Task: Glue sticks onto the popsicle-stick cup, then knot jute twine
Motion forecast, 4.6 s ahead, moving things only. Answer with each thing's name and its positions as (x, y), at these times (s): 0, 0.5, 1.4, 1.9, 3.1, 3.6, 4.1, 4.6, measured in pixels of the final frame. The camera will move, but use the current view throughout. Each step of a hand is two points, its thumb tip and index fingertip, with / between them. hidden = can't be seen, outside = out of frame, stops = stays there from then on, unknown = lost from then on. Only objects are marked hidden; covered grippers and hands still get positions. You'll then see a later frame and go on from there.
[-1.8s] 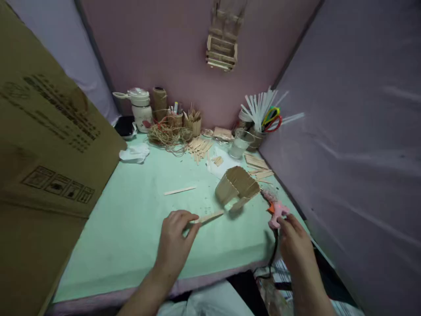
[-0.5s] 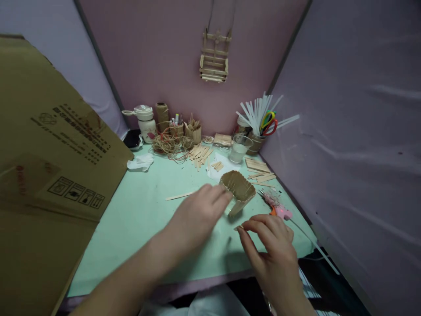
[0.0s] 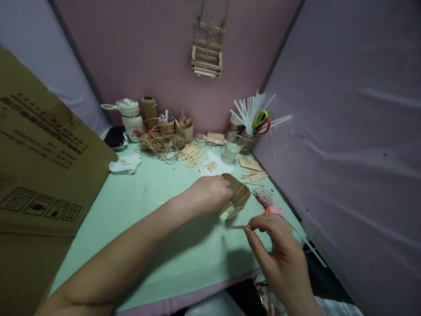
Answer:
wooden popsicle stick: (237, 227) (229, 220) (226, 217) (225, 217) (226, 214) (227, 214) stops
left hand: (223, 196)/(221, 202) (225, 203)/(223, 205) (226, 203)/(223, 206) (226, 204)/(224, 206) (226, 202)/(224, 206) (230, 201)/(226, 203) (227, 207)/(222, 209) (229, 207)/(223, 209)
right hand: (249, 229)/(250, 234) (240, 220)/(240, 218) (236, 216)/(236, 215) (235, 215)/(234, 214) (235, 210)/(235, 210) (236, 208)/(236, 209) stops

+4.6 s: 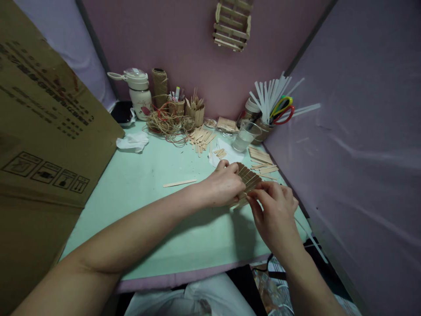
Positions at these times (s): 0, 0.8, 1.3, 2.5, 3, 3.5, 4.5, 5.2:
left hand: (240, 195)/(233, 196) (236, 190)/(229, 193) (237, 190)/(229, 189) (239, 194)/(232, 193) (244, 192)/(238, 195) (243, 194)/(239, 196) (241, 193)/(237, 197) (245, 185)/(254, 165)
right hand: (249, 195)/(249, 197) (235, 203)/(258, 182) (236, 199)/(251, 179) (237, 199)/(257, 180) (236, 199)/(257, 180) (230, 200)/(261, 179) (232, 200)/(260, 179) (228, 202)/(258, 180)

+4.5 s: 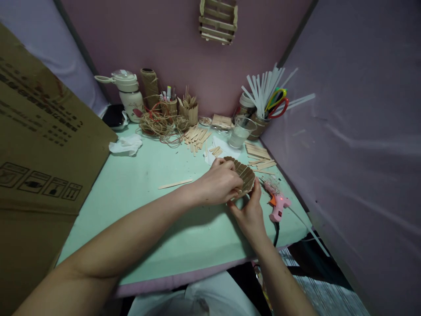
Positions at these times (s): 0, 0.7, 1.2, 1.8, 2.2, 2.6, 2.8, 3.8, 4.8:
popsicle-stick cup: (239, 180) (234, 182) (233, 180) (233, 179) (232, 180) stops
left hand: (236, 191)/(232, 195) (237, 184)/(247, 162) (222, 201)/(224, 159) (223, 198)/(225, 165) stops
right hand: (228, 199)/(255, 176) (224, 201)/(254, 176) (231, 197)/(258, 176) (231, 196)/(260, 175) (236, 196)/(245, 185) (235, 190)/(239, 194) (235, 191)/(238, 195) (235, 190)/(238, 194) (238, 191)/(239, 190)

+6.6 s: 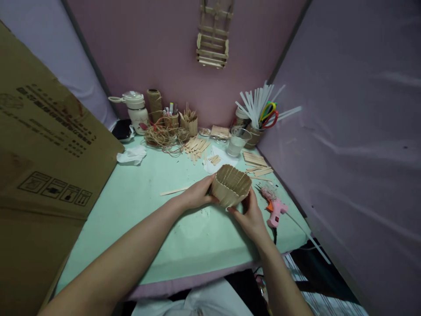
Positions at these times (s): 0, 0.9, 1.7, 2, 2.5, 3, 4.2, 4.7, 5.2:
popsicle-stick cup: (231, 186) (231, 185) (230, 178) (228, 179) (223, 174) (224, 175) (223, 194) (221, 186) (220, 189)
left hand: (220, 201)/(225, 179) (224, 206)/(221, 172) (227, 203)/(219, 175) (225, 200)/(219, 176) (224, 190)/(222, 172) (222, 187)/(215, 175) unknown
right hand: (229, 206)/(246, 181) (231, 206)/(249, 181) (234, 202)/(243, 182) (233, 201)/(243, 180) (226, 200)/(246, 175) (229, 194)/(243, 175) (217, 228)/(207, 172) (214, 228)/(195, 184) (219, 208)/(206, 163)

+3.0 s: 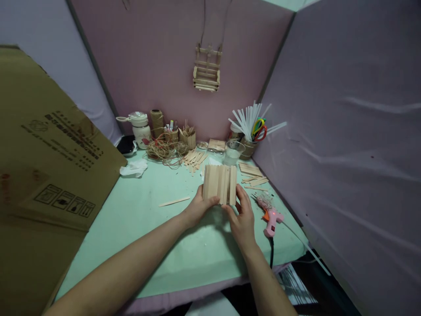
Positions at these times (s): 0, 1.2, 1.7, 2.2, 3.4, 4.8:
popsicle-stick cup: (220, 185) (217, 202) (219, 197) (218, 199) (226, 199) (228, 194)
right hand: (225, 204)/(237, 185) (212, 235)/(202, 183) (209, 236)/(192, 194) (213, 215)/(201, 175) (241, 212)/(244, 190) (230, 207)/(231, 207)

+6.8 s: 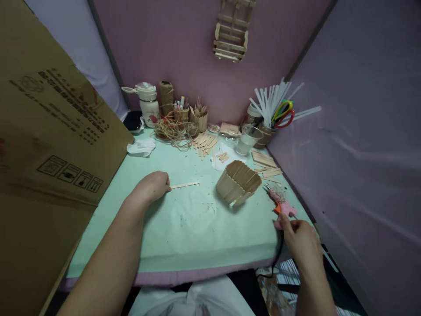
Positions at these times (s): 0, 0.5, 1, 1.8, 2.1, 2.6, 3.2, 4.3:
wooden popsicle stick: (184, 185) (189, 187) (197, 184) (264, 233) (256, 221) (255, 203) (245, 201) (247, 201)
pink hot glue gun: (284, 211) (285, 209) (286, 210) (295, 210) stops
left hand: (168, 188)/(167, 188) (173, 188)/(172, 191) (181, 185)/(181, 186) (252, 211)/(256, 203) (225, 197)/(223, 159) (230, 198)/(235, 161) (231, 197)/(236, 171) (231, 200)/(232, 164)
right hand: (280, 213)/(287, 224) (278, 209)/(281, 220) (283, 208)/(285, 215) (264, 226)/(261, 216) (268, 212)/(266, 208) (264, 195)/(263, 201) (252, 194)/(252, 196) (253, 197)/(251, 198)

